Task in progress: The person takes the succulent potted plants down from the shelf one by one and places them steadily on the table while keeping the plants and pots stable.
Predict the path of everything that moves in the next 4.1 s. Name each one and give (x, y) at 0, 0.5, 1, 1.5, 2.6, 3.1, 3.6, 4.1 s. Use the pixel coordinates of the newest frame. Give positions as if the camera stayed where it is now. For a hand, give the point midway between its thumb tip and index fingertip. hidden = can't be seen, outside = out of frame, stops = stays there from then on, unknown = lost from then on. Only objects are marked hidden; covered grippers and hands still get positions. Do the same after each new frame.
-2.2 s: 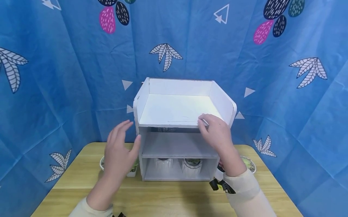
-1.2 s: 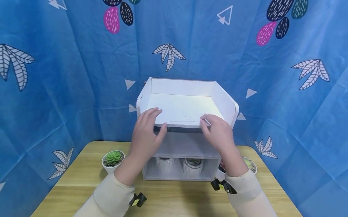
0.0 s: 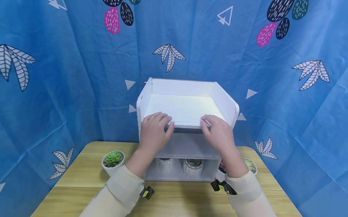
right hand: (199, 120) (199, 120) (199, 120) (199, 121) (205, 127) (207, 133) (207, 138) (208, 143)

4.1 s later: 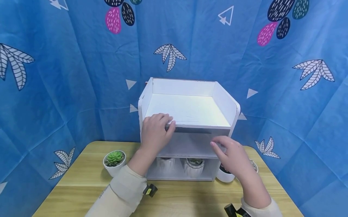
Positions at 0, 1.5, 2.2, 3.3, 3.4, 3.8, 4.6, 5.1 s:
right hand: (209, 143) (207, 160) (204, 165) (198, 165) (198, 165) (194, 164) stops

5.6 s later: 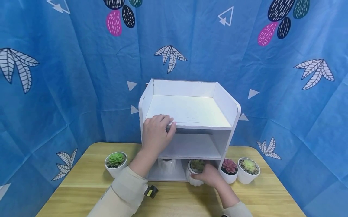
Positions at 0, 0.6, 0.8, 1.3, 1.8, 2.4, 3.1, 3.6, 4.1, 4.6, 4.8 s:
olive-green succulent in ribbed white pot: (196, 172) (199, 177) (202, 179) (211, 180) (223, 179) (238, 176) (255, 169) (264, 166) (269, 165) (273, 168) (275, 171)
right hand: (196, 169) (199, 174) (202, 175) (209, 177) (222, 174) (238, 171) (256, 164) (266, 160) (273, 160) (277, 165) (279, 168)

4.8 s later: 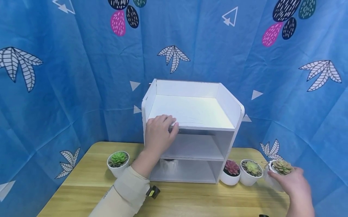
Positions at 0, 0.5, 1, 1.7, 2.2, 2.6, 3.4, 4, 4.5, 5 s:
olive-green succulent in ribbed white pot: (279, 174) (277, 179) (275, 183) (272, 186) stops
right hand: (283, 171) (283, 177) (281, 180) (278, 184) stops

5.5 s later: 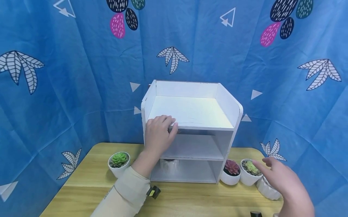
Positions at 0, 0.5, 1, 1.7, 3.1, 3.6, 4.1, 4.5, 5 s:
right hand: (258, 160) (246, 149) (236, 136) (216, 123) (200, 125) stops

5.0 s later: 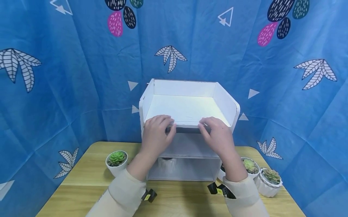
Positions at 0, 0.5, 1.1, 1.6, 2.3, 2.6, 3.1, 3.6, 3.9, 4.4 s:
left hand: (173, 123) (172, 129) (171, 137) (172, 145) (172, 154) (172, 158) (174, 164) (172, 166) (171, 165) (169, 161)

